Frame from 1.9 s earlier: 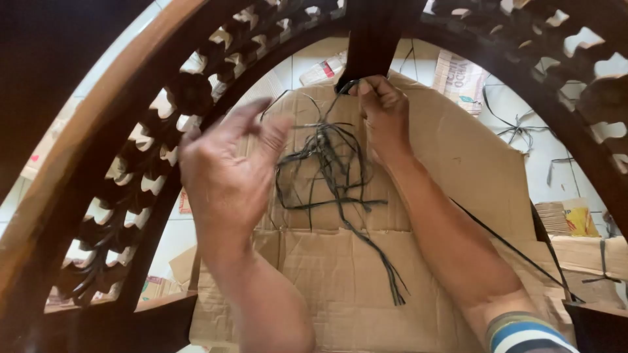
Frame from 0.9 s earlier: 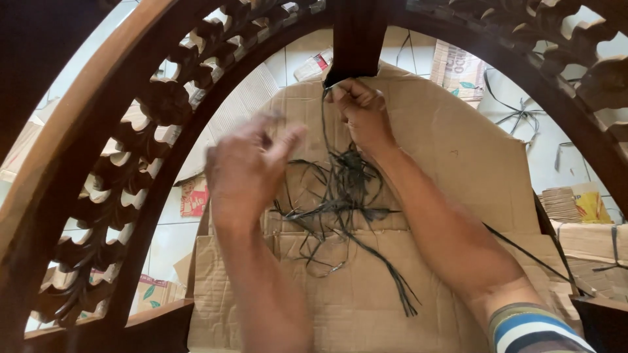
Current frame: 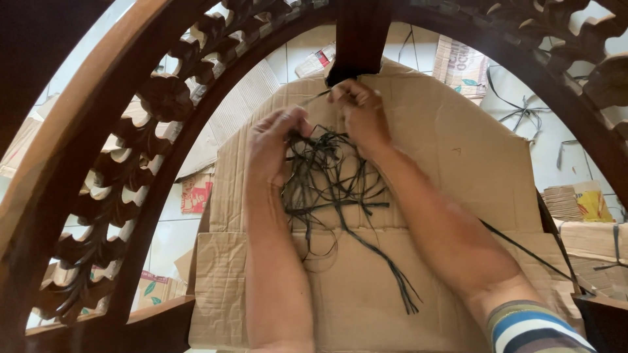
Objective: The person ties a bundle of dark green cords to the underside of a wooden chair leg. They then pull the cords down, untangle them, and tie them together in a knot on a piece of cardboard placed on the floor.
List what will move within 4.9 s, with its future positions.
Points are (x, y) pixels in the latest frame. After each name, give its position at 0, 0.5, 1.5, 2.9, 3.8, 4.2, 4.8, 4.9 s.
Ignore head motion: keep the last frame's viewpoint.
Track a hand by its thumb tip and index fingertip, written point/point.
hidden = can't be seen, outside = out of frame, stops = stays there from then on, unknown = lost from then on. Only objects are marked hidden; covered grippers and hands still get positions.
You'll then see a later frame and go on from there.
tangled dark green cords: (324, 181) (338, 207) (337, 207) (323, 221) stops
left hand: (293, 109)/(302, 113) (362, 269)/(362, 267) (358, 240)/(353, 243) (244, 93)/(254, 93) (287, 98)/(297, 103) (299, 110)/(302, 115) (304, 111)/(308, 121) (302, 113)/(305, 122)
right hand: (336, 91)/(329, 100) (339, 92)/(332, 94) (331, 94)/(323, 100) (330, 94)/(323, 103) (313, 122)/(313, 127) (324, 115)/(321, 70) (317, 114)/(311, 111) (324, 106)/(320, 103)

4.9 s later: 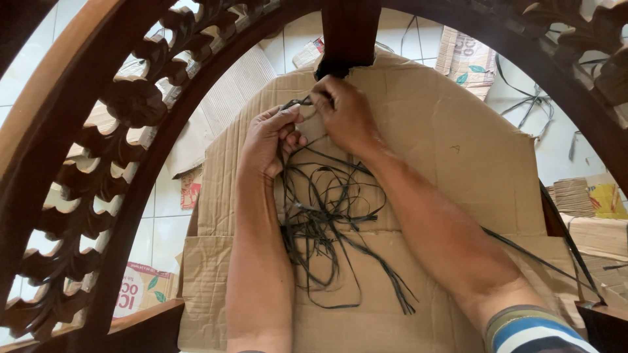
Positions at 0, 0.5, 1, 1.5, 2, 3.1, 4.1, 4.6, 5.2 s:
tangled dark green cords: (318, 214) (317, 212) (320, 210) (317, 206) (311, 197) (326, 198) (321, 160) (325, 141) (321, 132)
left hand: (292, 106)/(296, 116) (295, 108)/(298, 118) (294, 105)/(298, 116) (292, 102)/(299, 115) (296, 105)/(302, 110) (269, 94)/(281, 103) (302, 42)/(311, 50) (319, 27)/(335, 27) (318, 20)/(329, 10)
right hand: (313, 98)/(310, 95) (310, 110)/(302, 107) (332, 82)/(324, 64) (328, 81)/(323, 83) (352, 69)/(347, 78) (319, 137)/(318, 132) (339, 116)/(338, 99) (384, 51)/(383, 38) (395, 13)/outside

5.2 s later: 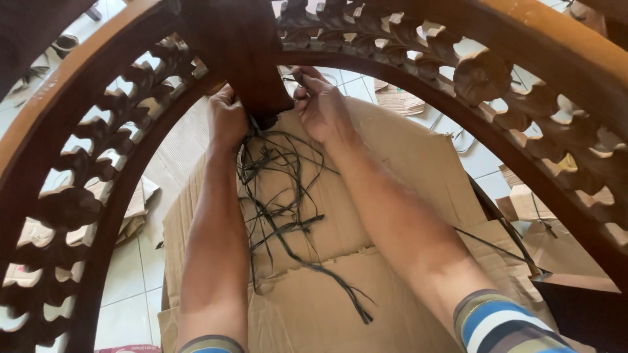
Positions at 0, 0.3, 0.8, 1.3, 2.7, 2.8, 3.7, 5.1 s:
tangled dark green cords: (269, 188) (268, 186) (271, 194) (270, 192) (269, 187) (268, 188) (270, 195) (278, 204)
left hand: (241, 96)/(249, 84) (241, 96)/(255, 94) (243, 97)/(249, 101) (231, 100)/(242, 98) (236, 110)/(238, 98) (237, 111)/(236, 99) (237, 118)/(232, 107) (251, 132)/(255, 135)
right hand: (306, 75)/(300, 64) (305, 75)/(304, 82) (293, 94)/(294, 93) (337, 83)/(339, 102) (343, 128)/(337, 129) (333, 134)/(331, 134) (312, 154)/(309, 142) (325, 145)/(312, 141)

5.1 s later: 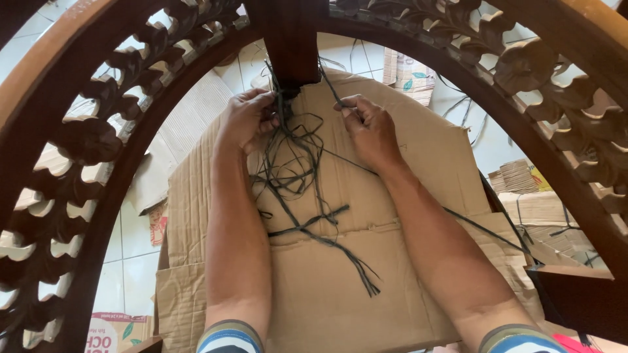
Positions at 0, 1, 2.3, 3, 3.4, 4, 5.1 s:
tangled dark green cords: (290, 169) (281, 175) (299, 229) (304, 241) (302, 243) (335, 253) (330, 258)
right hand: (348, 113)/(335, 108) (284, 229)/(285, 205) (285, 169)/(289, 146) (289, 151)/(304, 141) (280, 181)/(287, 189) (388, 151)/(408, 170) (281, 97)/(288, 101)

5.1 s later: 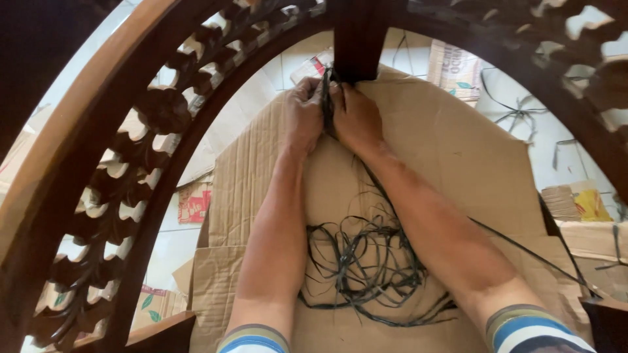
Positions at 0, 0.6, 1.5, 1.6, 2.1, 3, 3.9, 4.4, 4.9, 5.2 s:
tangled dark green cords: (365, 257) (369, 253) (370, 253) (370, 253) (372, 256) (368, 251) (403, 311) (397, 305) (380, 302) (381, 303)
left hand: (323, 79)/(330, 87) (320, 76)/(324, 81) (335, 88)/(335, 90) (333, 91)/(336, 90) (336, 92)/(341, 90) (323, 94)/(322, 97) (317, 88)/(319, 90) (320, 84)/(321, 85) (323, 82)/(325, 90) (320, 78)/(323, 85)
right hand: (334, 87)/(336, 93) (346, 73)/(343, 85) (340, 82)/(340, 72) (345, 84)/(343, 75) (343, 86)/(337, 77) (363, 106)/(364, 85) (378, 174)/(383, 150) (349, 110)/(349, 119) (326, 61)/(326, 62) (338, 76)/(336, 50)

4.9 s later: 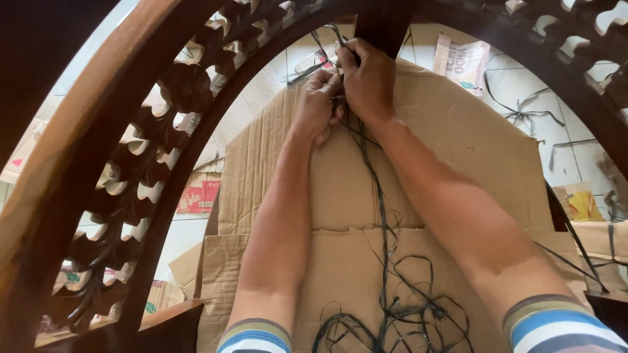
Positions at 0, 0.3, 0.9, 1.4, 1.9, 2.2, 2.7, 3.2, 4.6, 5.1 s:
tangled dark green cords: (388, 294) (389, 295) (388, 300) (386, 297) (390, 295) (389, 294) (392, 292) (382, 288) (363, 265) (357, 266)
left hand: (336, 74)/(337, 82) (334, 71)/(336, 78) (333, 66)/(333, 73) (335, 66)/(335, 74) (336, 64)/(337, 73) (335, 65)/(336, 72) (347, 70)/(348, 78) (339, 75)/(341, 76) (337, 43)/(342, 42) (336, 42)/(342, 34)
right hand: (342, 53)/(341, 54) (354, 69)/(353, 42) (360, 113)/(357, 112) (340, 127)/(343, 141) (355, 94)/(351, 113) (351, 99)/(350, 93) (361, 62)/(359, 72) (359, 67)/(357, 84) (378, 87)/(375, 77) (402, 68)/(420, 47)

